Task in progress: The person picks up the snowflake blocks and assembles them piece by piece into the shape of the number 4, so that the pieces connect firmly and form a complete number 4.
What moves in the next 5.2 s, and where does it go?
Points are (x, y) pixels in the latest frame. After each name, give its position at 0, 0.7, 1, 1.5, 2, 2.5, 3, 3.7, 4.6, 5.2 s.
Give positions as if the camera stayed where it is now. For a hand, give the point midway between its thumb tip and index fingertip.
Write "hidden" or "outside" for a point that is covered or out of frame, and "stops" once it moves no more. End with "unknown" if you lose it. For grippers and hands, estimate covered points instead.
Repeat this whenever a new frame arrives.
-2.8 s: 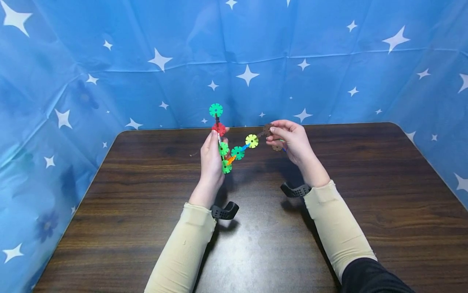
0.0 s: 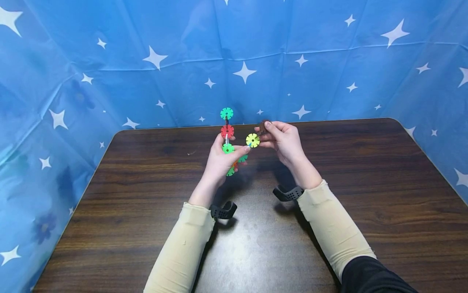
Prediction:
multicolored snowflake block assembly: (235, 147) (236, 147) (237, 147) (237, 148) (239, 148) (238, 150) (237, 148) (235, 143) (240, 126) (238, 123)
left hand: (237, 143) (239, 143) (240, 143) (240, 144) (242, 144) (233, 133) (230, 132) (224, 129) (235, 137) (245, 124)
right hand: (256, 126) (259, 128) (258, 129) (257, 130) (257, 129) (260, 130) (258, 130) (262, 125) (272, 117) (270, 118)

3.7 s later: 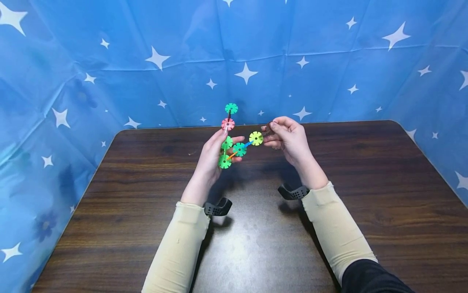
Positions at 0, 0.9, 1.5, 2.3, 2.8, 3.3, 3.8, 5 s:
multicolored snowflake block assembly: (236, 143) (241, 126) (239, 123) (237, 124) (235, 123) stops
green snowflake block: hidden hidden hidden hidden hidden (294, 143) (293, 143) (259, 143)
left hand: (225, 130) (236, 137) (246, 125) (243, 127) (240, 125) stops
right hand: (263, 126) (273, 118) (271, 119) (267, 123) (283, 125) (287, 138) (286, 140) (253, 143)

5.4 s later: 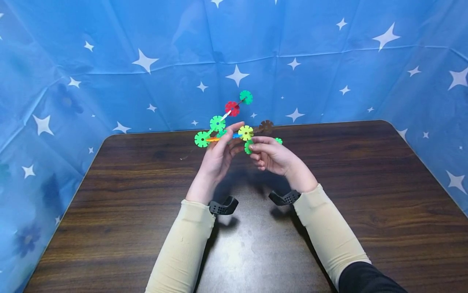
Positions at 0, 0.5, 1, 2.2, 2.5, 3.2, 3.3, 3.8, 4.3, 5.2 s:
right hand: (243, 146) (247, 148) (244, 147) (245, 147) (247, 144) (244, 146) (245, 148) (245, 146) (271, 142) (272, 150)

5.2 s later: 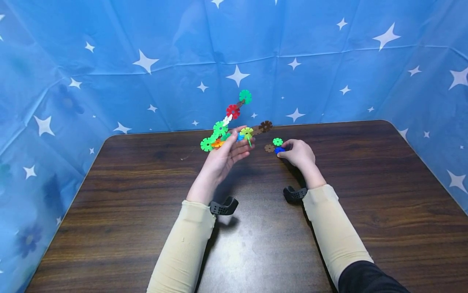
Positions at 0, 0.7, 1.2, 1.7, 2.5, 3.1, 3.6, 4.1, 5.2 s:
dark blue snowflake block: (280, 151) (281, 151) (267, 149) (258, 152) (253, 153) stops
right hand: (272, 150) (274, 149) (262, 147) (252, 149) (248, 154) (249, 153) (249, 150) stops

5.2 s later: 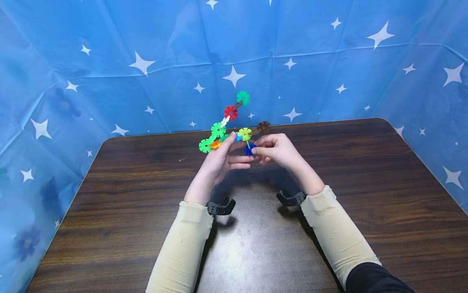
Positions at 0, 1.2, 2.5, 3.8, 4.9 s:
green snowflake block: hidden hidden (274, 141) (272, 119) (247, 125)
right hand: (246, 149) (247, 150) (269, 139) (264, 117) (242, 122)

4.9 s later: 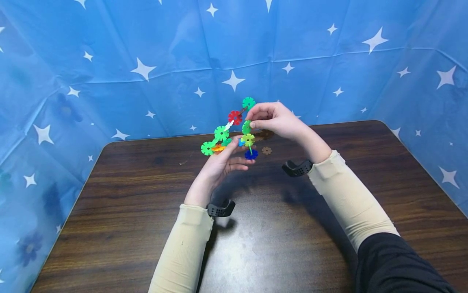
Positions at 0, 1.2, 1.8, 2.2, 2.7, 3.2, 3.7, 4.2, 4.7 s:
right hand: (242, 125) (240, 136) (240, 138) (242, 138) (243, 140) stops

